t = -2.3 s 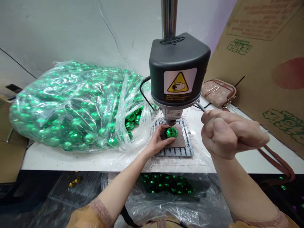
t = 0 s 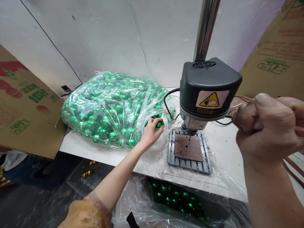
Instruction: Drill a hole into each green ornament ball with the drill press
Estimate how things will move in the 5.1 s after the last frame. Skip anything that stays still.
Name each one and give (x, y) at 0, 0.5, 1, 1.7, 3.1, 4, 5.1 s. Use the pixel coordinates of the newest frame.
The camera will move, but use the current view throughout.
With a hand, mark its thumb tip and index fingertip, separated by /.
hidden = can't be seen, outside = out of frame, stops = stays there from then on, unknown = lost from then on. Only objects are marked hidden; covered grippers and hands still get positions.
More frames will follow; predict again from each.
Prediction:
green ornament ball: (159, 125) (180, 134) (186, 140) (188, 143) (188, 143) hidden hidden
left hand: (162, 125)/(162, 121) (180, 134)/(176, 127) (189, 143)/(184, 133) (193, 150)/(187, 137) (193, 149)/(187, 137) (156, 137)/(162, 134) (164, 133)/(167, 131)
right hand: (252, 98)/(262, 129) (254, 96)/(255, 128) (253, 95)/(260, 130) (253, 111)/(264, 141) (247, 119)/(256, 146) (258, 92)/(266, 123) (258, 98)/(260, 129)

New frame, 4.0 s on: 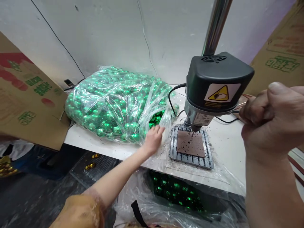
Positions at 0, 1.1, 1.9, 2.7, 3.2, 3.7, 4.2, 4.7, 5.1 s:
green ornament ball: hidden (172, 135) (186, 134) (190, 138) (191, 139) (191, 139) (192, 139) (191, 139) (185, 141)
left hand: (159, 133)/(165, 130) (167, 129)/(170, 127) (188, 135)/(183, 129) (195, 146)/(190, 133) (195, 146)/(190, 133) (195, 146)/(191, 133) (196, 147)/(190, 132) (197, 146)/(190, 133) (190, 146)/(183, 135)
right hand: (269, 86)/(274, 118) (269, 92)/(268, 124) (268, 91)/(265, 124) (270, 91)/(263, 125) (266, 99)/(272, 133) (261, 115)/(257, 139) (249, 130)/(263, 149) (248, 125)/(260, 149) (266, 79)/(271, 110)

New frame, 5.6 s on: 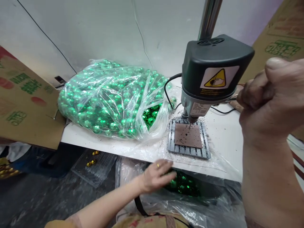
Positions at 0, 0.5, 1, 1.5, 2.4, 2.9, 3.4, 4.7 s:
green ornament ball: hidden hidden (169, 124) (181, 126) (186, 129) (187, 132) stops
left hand: (169, 179)/(177, 178) (156, 120)/(158, 115) (168, 119)/(168, 119) (184, 129)/(180, 119) (191, 134)/(186, 123) (193, 137)/(187, 124) stops
right hand: (266, 63)/(265, 94) (264, 64)/(260, 96) (268, 62)/(261, 98) (270, 60)/(265, 99) (272, 61)/(270, 99) (269, 65)/(270, 102) (264, 82)/(266, 118) unknown

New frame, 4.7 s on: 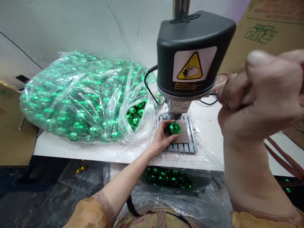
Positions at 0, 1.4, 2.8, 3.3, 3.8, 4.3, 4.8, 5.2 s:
drill press lever: hidden (215, 93) (221, 93) (217, 92) (214, 96) (213, 97) (213, 98) (211, 102)
green ornament ball: hidden (147, 119) (173, 127) stops
left hand: (180, 134)/(172, 122) (145, 113)/(147, 110) (178, 132)/(173, 121) stops

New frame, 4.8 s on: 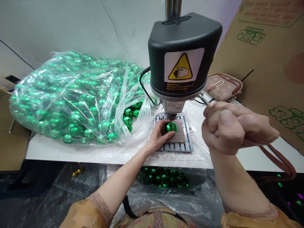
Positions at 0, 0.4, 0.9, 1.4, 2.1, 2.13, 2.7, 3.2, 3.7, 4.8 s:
drill press lever: (205, 98) (204, 102) (206, 92) (205, 93) (205, 93) (206, 91) (232, 37) (246, 35) (252, 33) (203, 97)
green ornament ball: (171, 128) (171, 128) (166, 145) hidden hidden hidden hidden hidden hidden hidden
green ornament ball: hidden hidden hidden hidden (144, 122) (144, 123) (157, 129) (164, 125) (168, 125) (170, 127)
left hand: (175, 131)/(170, 123) (175, 131)/(170, 122) (172, 153)/(168, 143) (143, 134)/(146, 130) (136, 113)/(144, 112) (136, 115)/(146, 114) (159, 130)/(155, 123) (168, 128)/(163, 120) (171, 130)/(166, 119) (176, 133)/(170, 122)
right hand: (218, 112)/(232, 135) (212, 117)/(224, 137) (235, 37)/(243, 82) (231, 49)/(233, 86) (228, 47)/(232, 89) (229, 47)/(232, 88) (237, 32)/(229, 86) (234, 35)/(233, 88) (240, 31)/(234, 89) (221, 103)/(241, 130)

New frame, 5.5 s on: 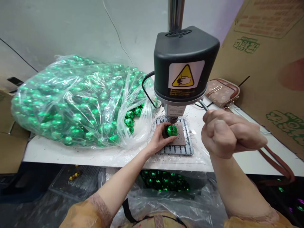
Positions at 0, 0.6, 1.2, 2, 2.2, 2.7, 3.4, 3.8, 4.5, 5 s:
drill press lever: (203, 106) (207, 97) (205, 98) (206, 97) (207, 96) (208, 96) (208, 97) (207, 100) (204, 102) (204, 105)
green ornament ball: (172, 131) (166, 133) hidden hidden hidden hidden hidden hidden hidden hidden
green ornament ball: hidden hidden hidden (147, 121) (158, 127) (166, 127) (171, 131) stops
left hand: (177, 136)/(171, 125) (173, 137)/(165, 126) (141, 131)/(146, 128) (147, 118)/(147, 112) (160, 126)/(158, 120) (171, 129)/(165, 121) (176, 137)/(171, 125) stops
right hand: (211, 123)/(226, 140) (227, 52)/(237, 88) (227, 58)/(228, 91) (232, 56)/(229, 93) (232, 54)/(230, 93) (235, 52)/(236, 93) (237, 55)/(235, 98) (234, 74)/(232, 114) (223, 108)/(232, 131) (213, 121)/(227, 139)

